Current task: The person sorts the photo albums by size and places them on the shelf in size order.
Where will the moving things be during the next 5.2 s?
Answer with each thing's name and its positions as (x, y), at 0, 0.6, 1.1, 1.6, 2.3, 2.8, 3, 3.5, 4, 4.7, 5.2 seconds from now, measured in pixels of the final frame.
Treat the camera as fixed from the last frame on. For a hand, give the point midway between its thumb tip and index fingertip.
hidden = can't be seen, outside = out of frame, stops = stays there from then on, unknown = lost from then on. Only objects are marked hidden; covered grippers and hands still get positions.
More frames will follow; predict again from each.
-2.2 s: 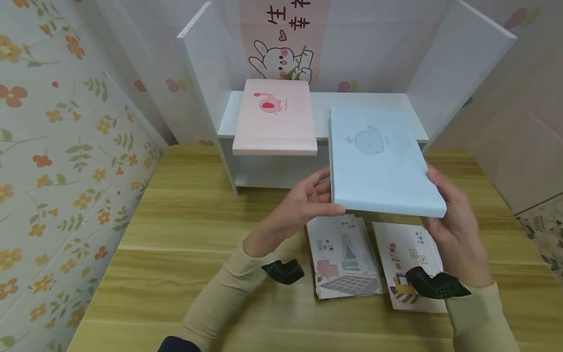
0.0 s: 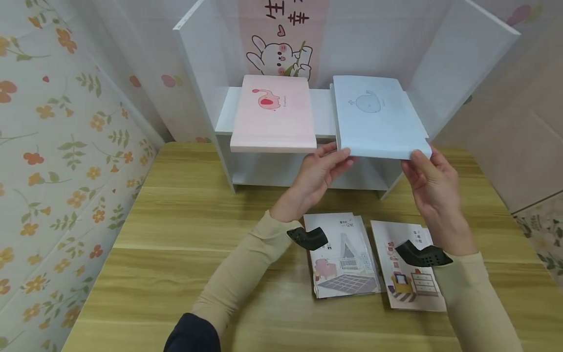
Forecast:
left hand: (350, 148) (349, 147) (349, 146) (346, 150) (325, 172) (318, 178) (315, 183) (311, 197) (309, 216) (314, 228) (315, 229)
right hand: (420, 146) (420, 144) (419, 147) (412, 165) (401, 197) (396, 208) (391, 213) (372, 228) (371, 220) (366, 208) (360, 213)

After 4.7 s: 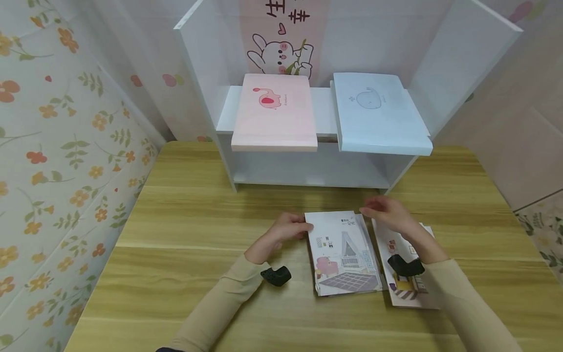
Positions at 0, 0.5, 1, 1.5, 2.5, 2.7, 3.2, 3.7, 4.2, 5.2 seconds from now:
white album with pink armchair and canopy bed: (342, 252) (342, 252) (342, 251) (342, 252) (338, 249) (337, 245) (335, 244) (336, 245) (334, 240) (321, 224)
left hand: (315, 226) (316, 227) (315, 227) (315, 227) (311, 219) (309, 217) (308, 215) (309, 215) (304, 209) (290, 201)
right hand: (367, 207) (362, 211) (362, 213) (361, 217) (359, 214) (358, 210) (352, 205) (352, 206) (353, 200) (343, 214)

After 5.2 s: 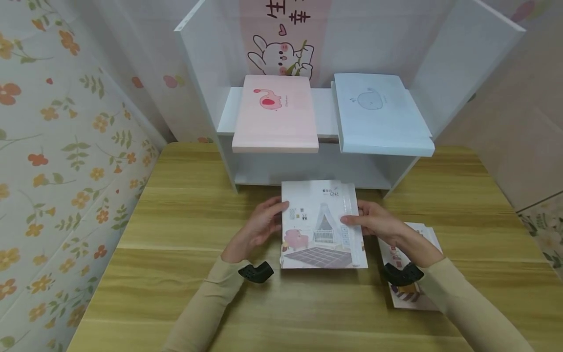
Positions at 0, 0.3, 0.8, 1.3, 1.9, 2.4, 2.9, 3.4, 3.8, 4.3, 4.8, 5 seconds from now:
white album with pink armchair and canopy bed: (322, 225) (319, 220) (316, 217) (311, 214) (304, 207) (296, 200) (293, 193) (286, 187) stops
left hand: (291, 202) (287, 202) (284, 202) (282, 199) (276, 195) (271, 190) (264, 188) (259, 186) (257, 191) (260, 193) (260, 197) (261, 198)
right hand: (344, 215) (342, 212) (339, 209) (335, 206) (329, 201) (322, 194) (318, 189) (312, 180) (309, 177) (305, 178) (306, 187) (307, 193)

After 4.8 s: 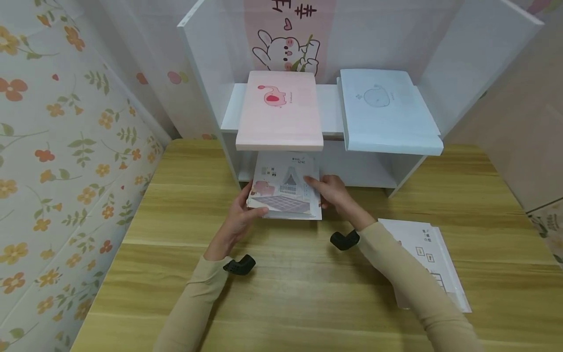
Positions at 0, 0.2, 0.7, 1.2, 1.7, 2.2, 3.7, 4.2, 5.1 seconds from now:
white album with pink armchair and canopy bed: (286, 183) (287, 184) (286, 182) (281, 174) (279, 171) stops
left hand: (264, 194) (265, 196) (266, 198) (262, 194) (260, 193) (259, 192) (261, 192) (262, 197) (280, 206)
right hand: (311, 185) (312, 191) (313, 195) (315, 189) (310, 192) (310, 190) (308, 185) (312, 187) (326, 195)

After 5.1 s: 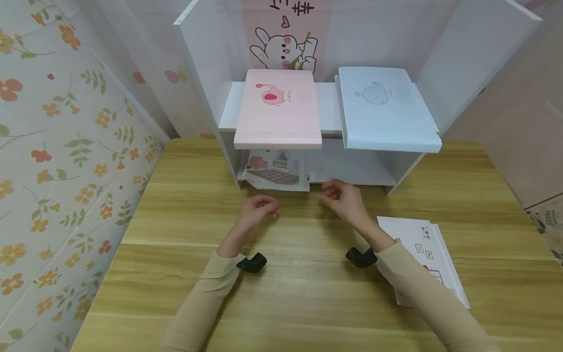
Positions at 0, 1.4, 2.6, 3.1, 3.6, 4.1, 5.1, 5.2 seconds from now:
left hand: (279, 204) (303, 216) (331, 231) (341, 232) (348, 234) (356, 241) (374, 254) (376, 256)
right hand: (325, 194) (353, 205) (375, 211) (387, 215) (403, 223) (416, 230) (440, 240) (440, 240)

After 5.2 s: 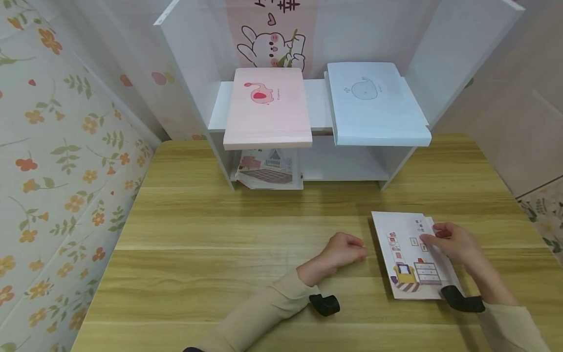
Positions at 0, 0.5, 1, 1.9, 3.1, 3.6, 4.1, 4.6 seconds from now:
white album with yellow armchair and dresser: (413, 256) (408, 258) (405, 259) (405, 260) (402, 254) (396, 248) (383, 241) (371, 232)
left hand: (371, 252) (381, 258) (381, 260) (381, 260) (373, 250) (364, 239) (352, 231) (342, 222)
right hand: (434, 233) (429, 236) (427, 237) (434, 241) (431, 241) (427, 232) (413, 224) (403, 215)

